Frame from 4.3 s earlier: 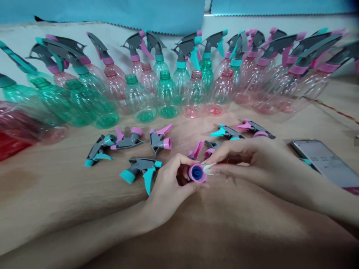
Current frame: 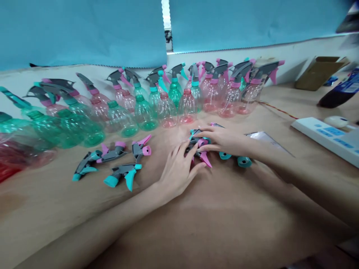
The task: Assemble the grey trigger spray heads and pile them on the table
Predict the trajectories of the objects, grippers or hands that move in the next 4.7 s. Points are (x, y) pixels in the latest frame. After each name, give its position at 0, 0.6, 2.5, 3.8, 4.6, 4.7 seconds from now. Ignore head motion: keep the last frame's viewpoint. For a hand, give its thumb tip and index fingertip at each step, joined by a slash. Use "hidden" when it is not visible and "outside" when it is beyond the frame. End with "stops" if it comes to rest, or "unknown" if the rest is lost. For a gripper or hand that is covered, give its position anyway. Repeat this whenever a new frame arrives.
grey spray head with pink collar: (196, 152) (186, 157) (185, 148) stops
grey spray head with teal collar: (123, 172) (123, 172) (147, 173) (146, 169) (151, 177) (151, 173)
grey spray head with pink collar: hidden (211, 154) (204, 161) stops
left hand: (204, 164)/(200, 145) (183, 163)/(185, 154) (152, 180)/(152, 169) (150, 174)/(150, 166) (155, 180)/(154, 176) (153, 178)/(153, 169)
right hand: (200, 150)/(194, 138) (222, 164)/(219, 161) (166, 161)/(173, 162) (151, 170)/(150, 170) (155, 174)/(159, 180) (158, 175)/(163, 183)

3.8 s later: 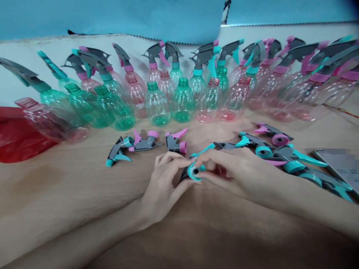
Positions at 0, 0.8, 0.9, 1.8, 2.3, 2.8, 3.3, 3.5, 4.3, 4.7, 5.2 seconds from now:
grey spray head with teal collar: (192, 170) (197, 181) (196, 176) (191, 168) (193, 169) (193, 172) (194, 172) (195, 172) (194, 171) (189, 171) (206, 162)
left hand: (196, 177)/(196, 167) (202, 186)/(201, 181) (199, 182)/(201, 172) (195, 179)/(195, 166) (196, 180)/(196, 167) (199, 183)/(199, 173) (197, 181)/(197, 175) (199, 182)/(197, 178) (198, 183)/(197, 175) (194, 176)/(197, 172) (200, 171)/(207, 156)
right hand: (202, 175)/(199, 173) (209, 182)/(210, 189) (214, 184)/(217, 194) (206, 171)/(203, 177) (212, 167)/(207, 174) (216, 179)/(206, 176) (213, 179)/(204, 178) (207, 178)/(198, 178) (205, 177)/(200, 178) (209, 178)/(209, 187) (214, 237)/(213, 238)

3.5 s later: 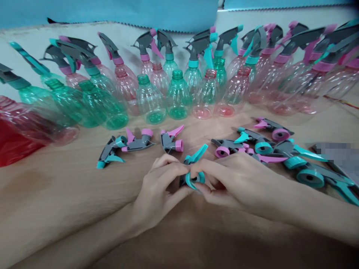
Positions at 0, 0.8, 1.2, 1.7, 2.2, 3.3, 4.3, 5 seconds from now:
grey spray head with teal collar: (190, 176) (190, 175) (184, 174) (196, 162) (277, 159) hidden (277, 153) (277, 153)
grey spray head with pink collar: (169, 141) (169, 141) (169, 141) (169, 141) (169, 141) (183, 145) (198, 146) (200, 147)
grey spray head with pink collar: (274, 129) (274, 129) (274, 129) (274, 129) (274, 129) (274, 129) hidden (251, 123)
left hand: (196, 184)/(194, 179) (195, 185)/(194, 177) (191, 177)/(193, 174) (197, 171)/(204, 156) (257, 169)/(279, 156) (190, 150)/(194, 134) (205, 154)/(209, 135) (207, 155)/(210, 139)
right hand: (205, 179)/(195, 179) (202, 179)/(197, 179) (206, 180)/(207, 188) (212, 246)/(211, 245) outside (211, 151)/(205, 151) (239, 108)/(239, 108) (240, 130)/(235, 122)

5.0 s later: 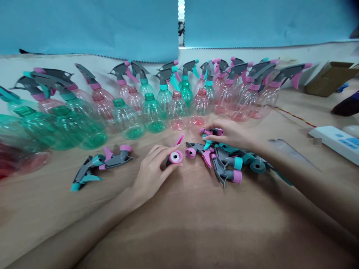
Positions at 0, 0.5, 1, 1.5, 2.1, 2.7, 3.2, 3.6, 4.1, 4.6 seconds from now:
grey spray head with pink collar: (198, 149) (198, 149) (198, 153) (208, 139) (205, 139) (203, 140) stops
grey spray head with pink collar: (213, 132) (204, 132) (185, 136) (188, 134) stops
left hand: (180, 164)/(180, 149) (180, 164)/(181, 149) (180, 165)/(181, 151) (180, 164)/(180, 151) (179, 167)/(179, 155) (177, 165)/(175, 155) (177, 167)/(179, 155) stops
right hand: (206, 139)/(203, 132) (197, 133)/(197, 129) (195, 147)/(195, 133) (209, 134)/(203, 134) (192, 162)/(195, 167) (177, 171)/(173, 173) (187, 162)/(183, 163) (179, 170)/(177, 166) (176, 169)/(177, 167) (177, 170)/(180, 170)

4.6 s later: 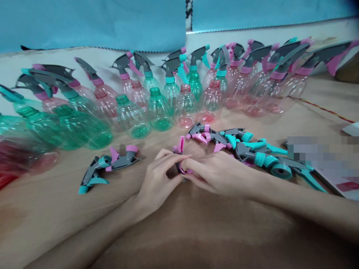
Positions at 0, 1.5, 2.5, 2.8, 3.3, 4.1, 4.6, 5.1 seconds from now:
left hand: (186, 169)/(191, 159) (184, 168)/(190, 159) (184, 167)/(187, 158) (184, 168)/(187, 160) (189, 172)/(192, 166) (189, 173)/(193, 167) (188, 172)/(192, 169) (193, 174)/(192, 160)
right hand: (188, 174)/(190, 173) (193, 167)/(189, 166) (191, 167)/(185, 154) (189, 169)/(185, 153) (190, 174)/(187, 160) (194, 171)/(186, 154) (196, 168)/(183, 154) (196, 162)/(199, 159)

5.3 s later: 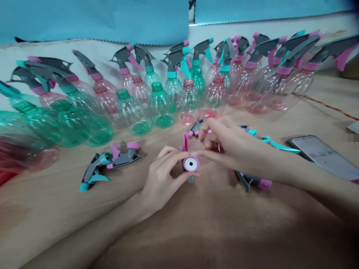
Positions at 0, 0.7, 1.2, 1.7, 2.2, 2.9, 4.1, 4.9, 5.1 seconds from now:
grey spray head with pink collar: (189, 163) (190, 168) (189, 166) (188, 169) (190, 169) (192, 172) stops
left hand: (198, 172)/(195, 157) (197, 174)/(196, 166) (198, 174)/(194, 157) (199, 180)/(196, 162) (199, 179)/(196, 162) (199, 183)/(195, 168) (198, 178)/(198, 156) (201, 179)/(196, 161) (198, 178)/(198, 165)
right hand: (199, 153)/(206, 146) (202, 170)/(191, 158) (201, 169)/(197, 159) (203, 170)/(203, 165) (201, 174)/(202, 163) (209, 176)/(196, 175) (202, 172)/(192, 163) (198, 176)/(197, 155) (196, 179)/(194, 157)

